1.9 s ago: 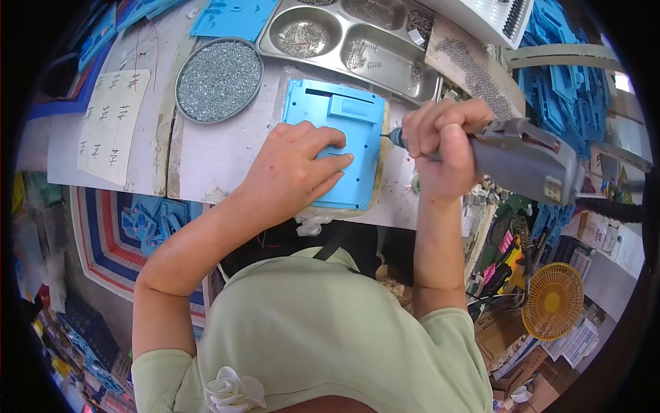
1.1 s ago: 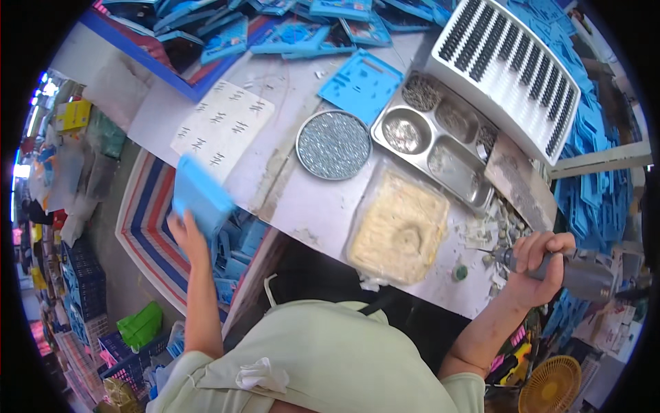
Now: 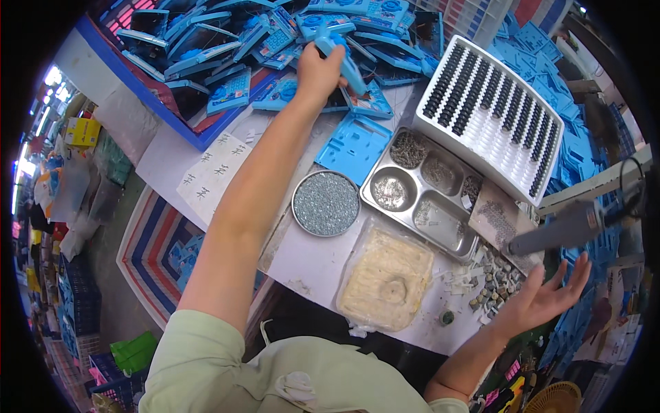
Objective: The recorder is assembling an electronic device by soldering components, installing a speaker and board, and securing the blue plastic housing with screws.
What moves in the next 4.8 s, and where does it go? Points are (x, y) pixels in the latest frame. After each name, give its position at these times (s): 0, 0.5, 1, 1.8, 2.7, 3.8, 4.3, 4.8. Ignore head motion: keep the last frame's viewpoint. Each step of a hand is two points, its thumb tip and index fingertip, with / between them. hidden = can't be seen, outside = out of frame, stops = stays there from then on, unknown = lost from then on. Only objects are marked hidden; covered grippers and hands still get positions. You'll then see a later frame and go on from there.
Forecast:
open blue housing with circuit board: (340, 60) (381, 265) (389, 276) (389, 277) (392, 279) (388, 278) stops
small round speaker: hidden hidden hidden hidden hidden (404, 307) (391, 308) (393, 308)
left hand: (343, 48)/(338, 54) (355, 315)/(367, 307) (371, 321)/(374, 317) (369, 344)/(379, 342) (342, 318)/(348, 310) stops
right hand: (547, 263)/(588, 263) (413, 276)/(395, 269) (415, 295)/(429, 297) (388, 334)/(395, 308) (485, 241)/(485, 237) (411, 309)/(413, 304) (393, 317)/(394, 306) (440, 292)/(446, 273)

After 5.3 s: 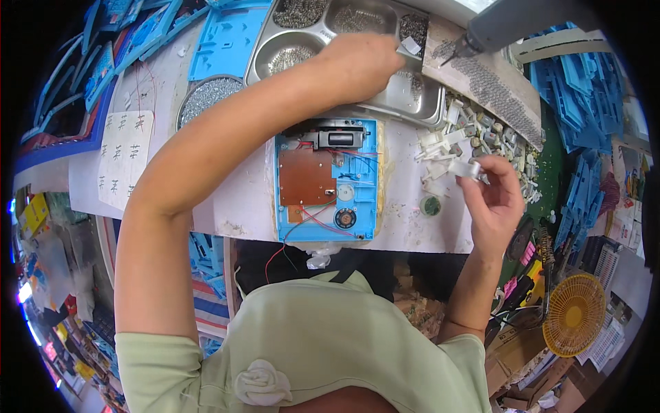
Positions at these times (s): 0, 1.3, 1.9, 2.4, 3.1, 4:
white plastic latch: (466, 169) (436, 238) (371, 197) (359, 193) stops
small metal motor: hidden hidden hidden hidden (495, 174) (453, 185)
left hand: (381, 73)/(383, 65) (358, 194)/(355, 188) (328, 178)/(325, 173) (337, 181)/(333, 175) (332, 182)/(328, 179) (450, 195)/(454, 175)
right hand: (462, 182)/(476, 161) (439, 251)/(437, 226) (389, 208)/(387, 190) (373, 203)/(373, 186) (492, 177)/(496, 166) (452, 202)/(450, 178)

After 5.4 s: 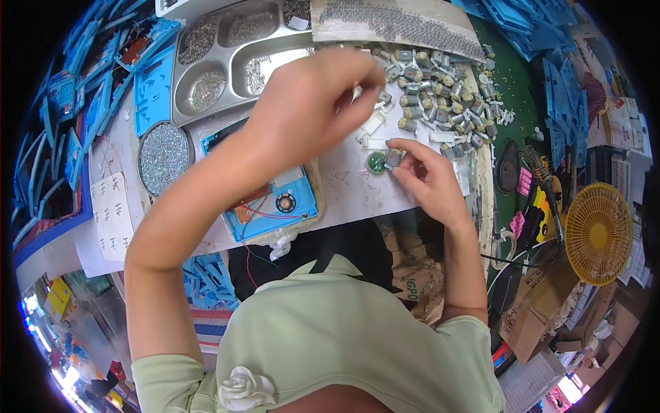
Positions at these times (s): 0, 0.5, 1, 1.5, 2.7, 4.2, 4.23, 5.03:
small metal motor: (393, 159) (393, 152) (316, 186) (314, 205) (342, 106) hidden hidden (273, 156)
left hand: (365, 92)/(372, 86) (299, 210)/(301, 202) (304, 210)/(294, 183) (297, 208)/(290, 196) (281, 156)/(283, 141) (233, 162)/(230, 147) (233, 164)/(230, 149) (235, 161)/(225, 152)
right hand: (400, 175)/(390, 148) (391, 175)/(380, 141) (317, 205)/(304, 167) (320, 212)/(307, 193) (344, 118)/(343, 96) (249, 152)/(240, 146) (251, 153)/(243, 147) (281, 149)/(276, 142)

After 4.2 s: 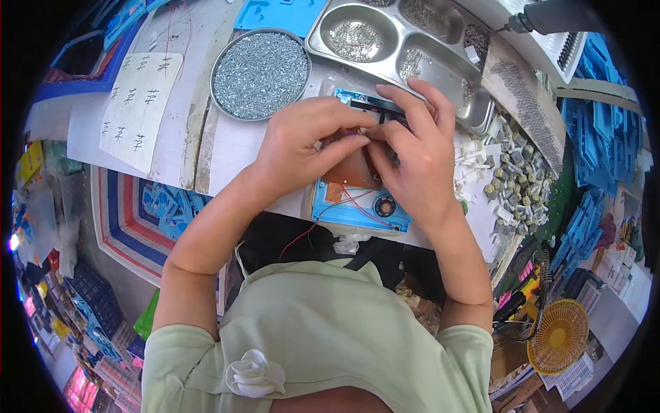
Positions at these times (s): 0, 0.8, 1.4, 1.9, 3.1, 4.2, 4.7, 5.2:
small metal motor: hidden (393, 153) (405, 162) (414, 157) stops
black soldering iron: (531, 289) (531, 289) (531, 289) (522, 288) (458, 222) stops
left hand: (356, 137)/(367, 122) (353, 132)/(354, 119) (394, 148)/(407, 137) (393, 159)/(401, 155) (399, 153)/(406, 148) stops
right hand: (379, 137)/(381, 129) (404, 152)/(411, 146) (413, 155)/(424, 150) (529, 300)/(524, 297) (441, 227)/(457, 215) (441, 231)/(457, 220) stops

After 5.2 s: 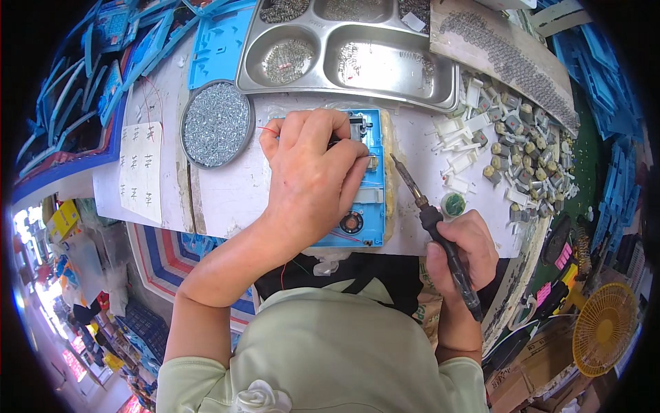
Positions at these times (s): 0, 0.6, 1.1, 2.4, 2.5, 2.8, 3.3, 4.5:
black soldering iron: (435, 227) (430, 230) (422, 234) (427, 234) (427, 234) (430, 236) (422, 238) (436, 238)
right hand: (428, 237)/(442, 224) (426, 241)/(439, 226) (415, 244)/(426, 229) (422, 243)/(436, 229) (423, 243)/(436, 229) (424, 243)/(438, 230) (416, 244)/(429, 230) (428, 243)/(442, 230)

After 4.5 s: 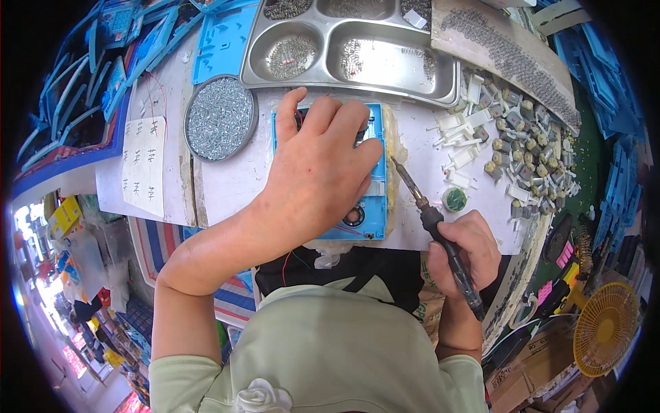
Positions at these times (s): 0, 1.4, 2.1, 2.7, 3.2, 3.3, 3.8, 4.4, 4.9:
black soldering iron: (435, 227) (352, 106) (416, 143) (397, 207) (392, 204) (394, 206) (394, 204) (393, 202) (397, 205)
left hand: (357, 169)/(361, 158) (328, 144)/(328, 132) (329, 155)/(322, 148) (324, 150)/(317, 145) stops
right hand: (428, 237)/(443, 223) (330, 147)/(331, 91) (382, 162)/(397, 126) (389, 218)/(393, 200) (385, 211)/(381, 200) (389, 214)/(382, 204) unknown

